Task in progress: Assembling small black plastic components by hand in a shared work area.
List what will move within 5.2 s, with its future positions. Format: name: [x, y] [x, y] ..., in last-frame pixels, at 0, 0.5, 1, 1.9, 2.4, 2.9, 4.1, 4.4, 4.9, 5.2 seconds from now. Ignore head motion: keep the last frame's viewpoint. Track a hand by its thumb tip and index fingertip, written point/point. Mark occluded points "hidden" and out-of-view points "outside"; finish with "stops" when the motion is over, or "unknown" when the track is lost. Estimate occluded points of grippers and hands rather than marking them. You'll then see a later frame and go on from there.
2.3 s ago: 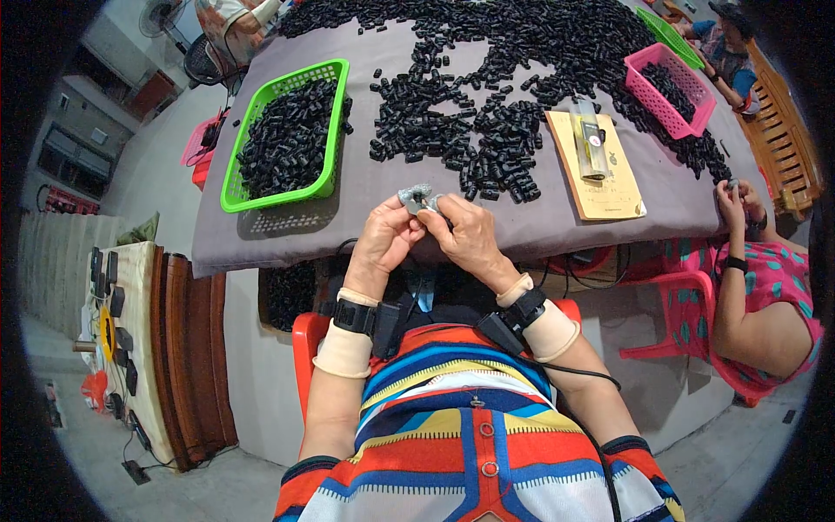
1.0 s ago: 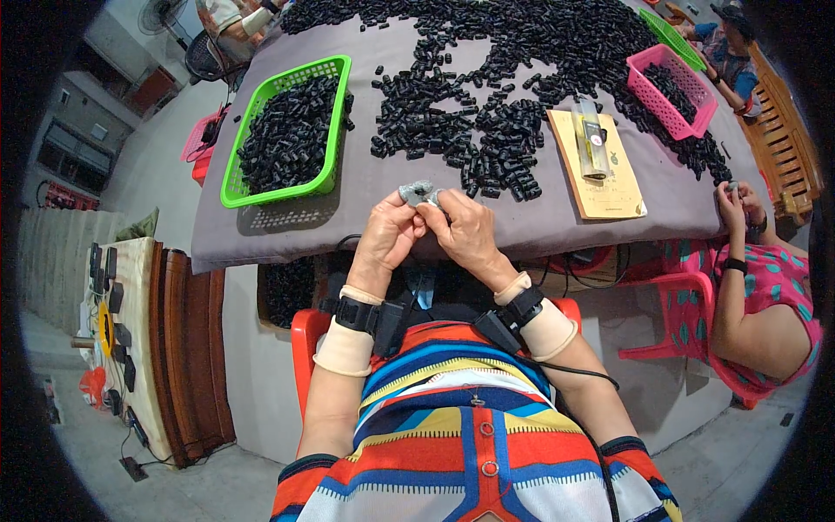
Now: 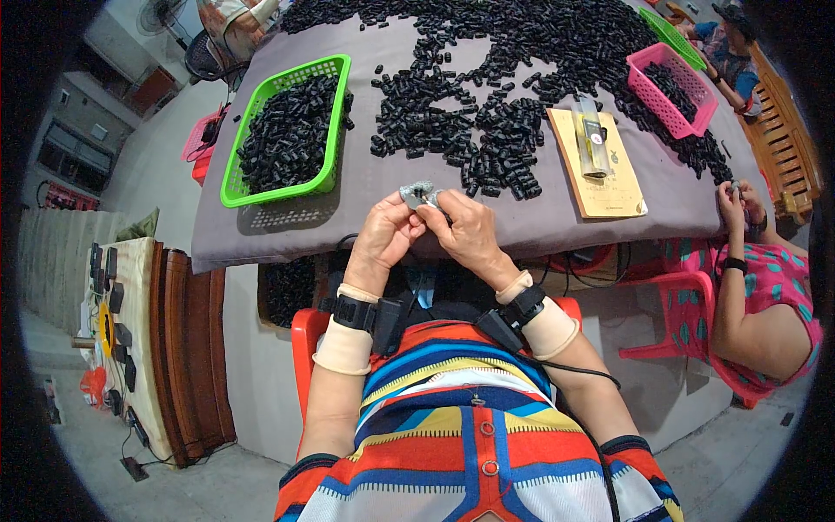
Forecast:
small trimming knife: [428, 202] [429, 202] [436, 186] [449, 176] [448, 176] [447, 177] [441, 180] [426, 198] [431, 191] [429, 191]
small black plastic part: [419, 194] [420, 194] [396, 185] hidden hidden hidden hidden hidden hidden hidden
small black plastic part: hidden hidden hidden [421, 160] [429, 180] [434, 197] [423, 192] stops
left hand: [413, 200]/[421, 190] [414, 199]/[422, 189] [391, 180]/[396, 170] [413, 165]/[415, 156] [428, 186]/[418, 178] [438, 206]/[432, 193] [416, 191]/[421, 177] stops
right hand: [423, 209]/[440, 213] [424, 209]/[442, 213] [441, 193]/[456, 209] [455, 180]/[457, 205] [454, 181]/[458, 202] [453, 181]/[460, 202] [446, 187]/[455, 205] [434, 204]/[448, 211] [439, 198]/[450, 210] [438, 198]/[451, 209]

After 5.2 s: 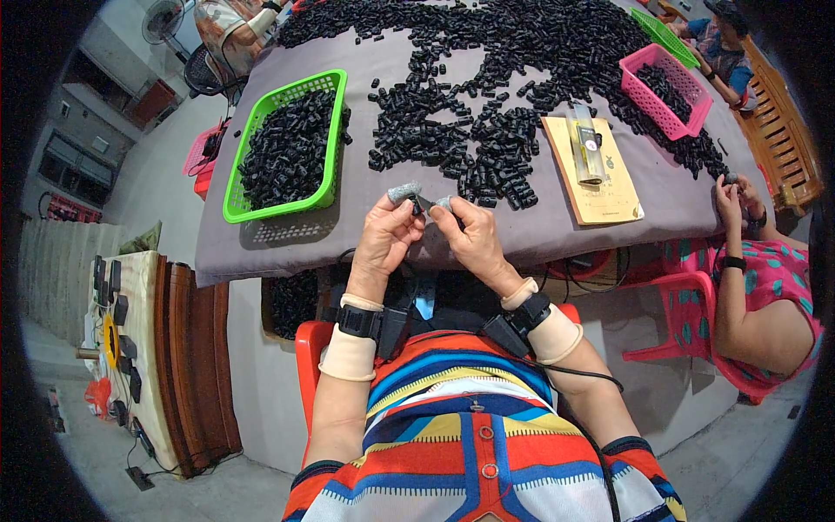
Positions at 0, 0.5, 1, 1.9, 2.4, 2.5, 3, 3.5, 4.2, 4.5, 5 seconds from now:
right hand: [436, 210]/[449, 221] [440, 203]/[454, 217] [428, 221]/[444, 225] [427, 220]/[439, 222] [423, 220]/[437, 223] [422, 220]/[436, 222] [421, 218]/[437, 222] [421, 215]/[435, 219] [423, 222]/[439, 225] [424, 215]/[438, 219] [445, 202]/[450, 215]

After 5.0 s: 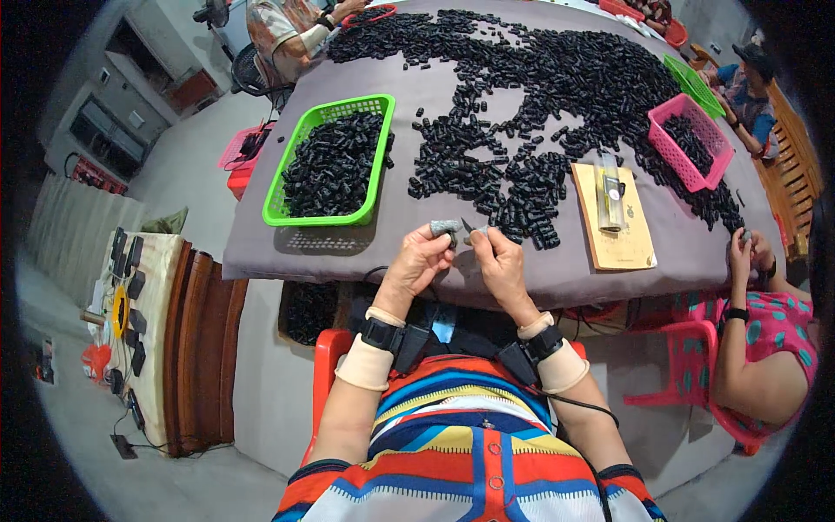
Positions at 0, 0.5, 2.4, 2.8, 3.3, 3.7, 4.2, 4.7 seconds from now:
small trimming knife: [468, 227] [503, 208] [503, 225] [494, 232] [495, 231] [489, 234] [474, 226] [458, 243]
small black plastic part: hidden hidden [473, 235] [466, 239] [460, 237] [462, 237] [455, 235] [451, 234]
left hand: [448, 237]/[453, 229] [384, 167]/[381, 152] [470, 241]/[469, 228] [460, 229]/[465, 227] [455, 233]/[462, 225] [456, 235]/[460, 226] [450, 234]/[456, 224] [445, 234]/[453, 221]
right hand: [474, 235]/[477, 247] [511, 211]/[499, 235] [484, 230]/[490, 231] [473, 240]/[478, 234] [476, 236]/[483, 236] [470, 237]/[480, 240] [470, 239]/[482, 245] [462, 249]/[474, 253]

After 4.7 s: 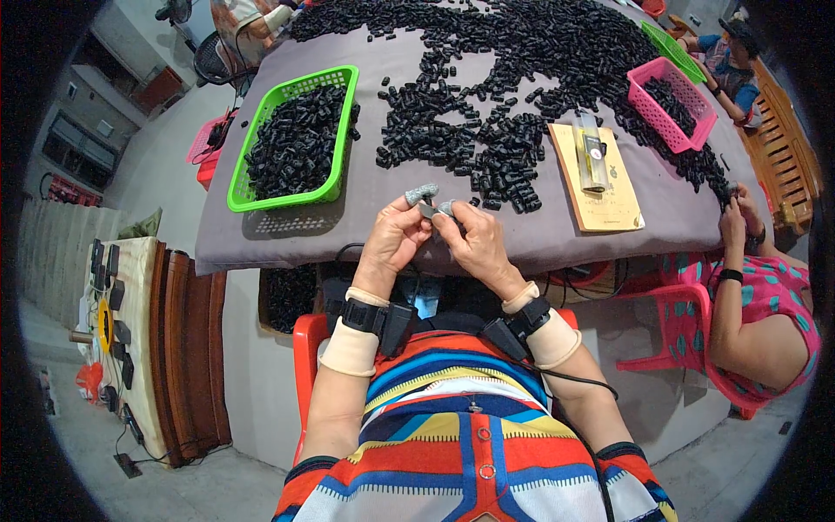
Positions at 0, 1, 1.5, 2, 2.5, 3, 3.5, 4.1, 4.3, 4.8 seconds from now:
small trimming knife: [434, 213] [431, 212] [433, 210] [433, 209] [432, 209] [434, 209] [435, 210] [451, 186] stops

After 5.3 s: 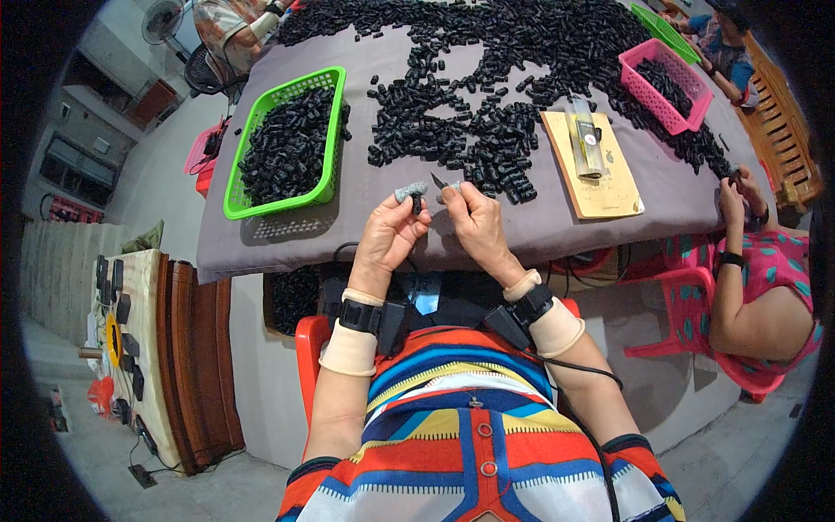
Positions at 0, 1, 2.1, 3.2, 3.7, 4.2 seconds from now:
small trimming knife: [438, 183] [491, 177] [449, 178] [432, 196] [434, 192] [431, 198]
small black plastic part: hidden [465, 198] [427, 200] [417, 202] stops
left hand: [406, 198]/[416, 190] [459, 197]/[457, 188] [424, 202]/[428, 188] [409, 201]/[415, 181] stops
right hand: [447, 192]/[458, 206] [503, 161]/[493, 187] [456, 186]/[464, 205] [443, 200]/[457, 212] stops

